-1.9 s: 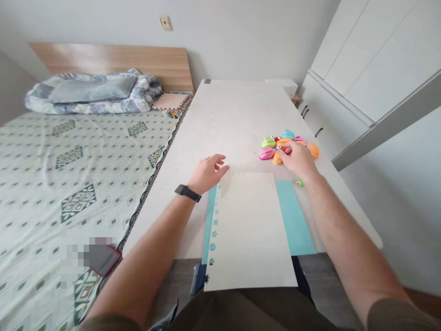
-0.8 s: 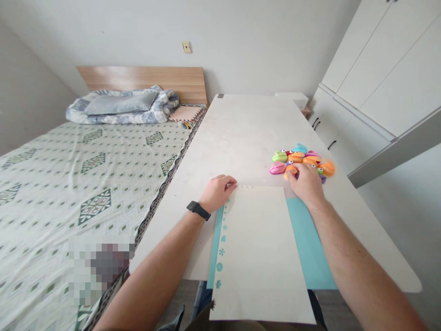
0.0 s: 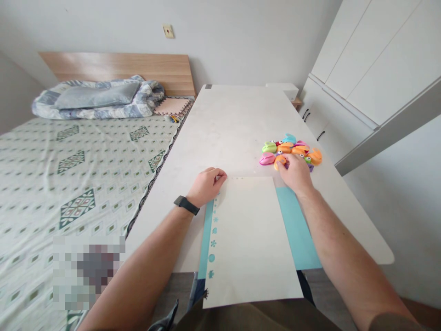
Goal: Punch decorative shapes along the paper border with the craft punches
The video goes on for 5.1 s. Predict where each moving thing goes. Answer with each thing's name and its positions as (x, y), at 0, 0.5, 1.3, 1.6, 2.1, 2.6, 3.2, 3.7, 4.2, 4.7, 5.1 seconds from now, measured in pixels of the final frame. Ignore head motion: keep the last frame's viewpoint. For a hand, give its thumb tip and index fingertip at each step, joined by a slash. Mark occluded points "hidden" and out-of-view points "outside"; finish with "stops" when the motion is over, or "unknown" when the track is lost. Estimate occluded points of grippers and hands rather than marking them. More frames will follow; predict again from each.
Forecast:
small green frog craft punch: (303, 189) (303, 189) (303, 189) (303, 189) (303, 189) (304, 181) (218, 162) (206, 168) (200, 170) stops
right hand: (280, 161)/(281, 159) (281, 162)/(280, 158) (286, 165)/(284, 154) (297, 158)/(294, 152) (298, 169)/(302, 166) (299, 185)/(302, 181) (217, 160)/(218, 161) (203, 166)/(203, 165) (197, 165)/(198, 166) (256, 155)/(256, 151) (278, 163)/(281, 159)

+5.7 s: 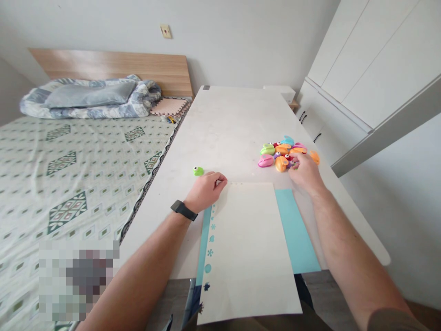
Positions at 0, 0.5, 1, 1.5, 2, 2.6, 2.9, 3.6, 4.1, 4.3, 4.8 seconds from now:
small green frog craft punch: (293, 168) (293, 168) (296, 167) (300, 157) (266, 172) (262, 176) (262, 176) (263, 176) (257, 180) stops
left hand: (225, 182)/(226, 184) (226, 181)/(226, 184) (226, 181)/(226, 184) (225, 181)/(226, 184) (226, 180)/(226, 181) (233, 184)/(232, 185) stops
right hand: (292, 168)/(288, 156) (294, 166)/(293, 159) (296, 168)/(296, 163) (302, 159)/(305, 155) (269, 173)/(274, 170) (265, 180)/(267, 170) (266, 179)/(266, 168) (262, 184)/(259, 169) (258, 187)/(252, 173) stops

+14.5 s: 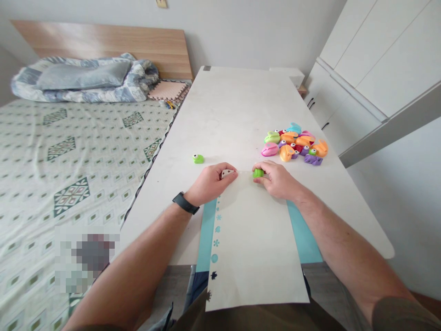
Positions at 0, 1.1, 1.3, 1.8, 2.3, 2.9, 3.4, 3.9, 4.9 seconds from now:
small green frog craft punch: (258, 173) (265, 168) (267, 167) (269, 160) (267, 159) (265, 160) (268, 157) (271, 159) (205, 158)
white paper sheet with punched border: (254, 228) (255, 229) (255, 229) (254, 229) (254, 230) (254, 230) (254, 230) (254, 230) (248, 239)
right hand: (256, 179)/(253, 174) (263, 175)/(259, 166) (264, 172)/(261, 165) (272, 158)/(267, 161) (268, 159)/(264, 159) (262, 164)/(261, 161) (266, 160)/(265, 157) (269, 164)/(270, 154) (208, 163)/(207, 162)

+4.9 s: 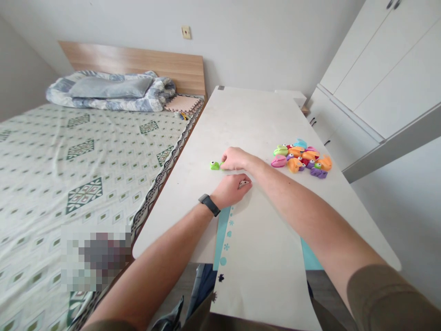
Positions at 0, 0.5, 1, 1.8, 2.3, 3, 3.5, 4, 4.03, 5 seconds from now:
small green frog craft punch: (223, 165) (214, 167) stops
small green frog craft punch: (318, 165) (318, 165) (318, 165) (318, 165) (320, 165) (297, 166) (288, 172) (281, 175) (281, 175) (277, 182)
white paper sheet with punched border: (263, 241) (262, 242) (266, 239) (269, 233) stops
right hand: (226, 169)/(225, 168) (212, 161)/(215, 157) (307, 156)/(307, 153) (323, 165)/(321, 160) (324, 163)/(323, 161) (299, 167)/(299, 165) (287, 179)/(282, 167) (280, 183)/(276, 170) (280, 183)/(275, 171) (278, 188)/(272, 177)

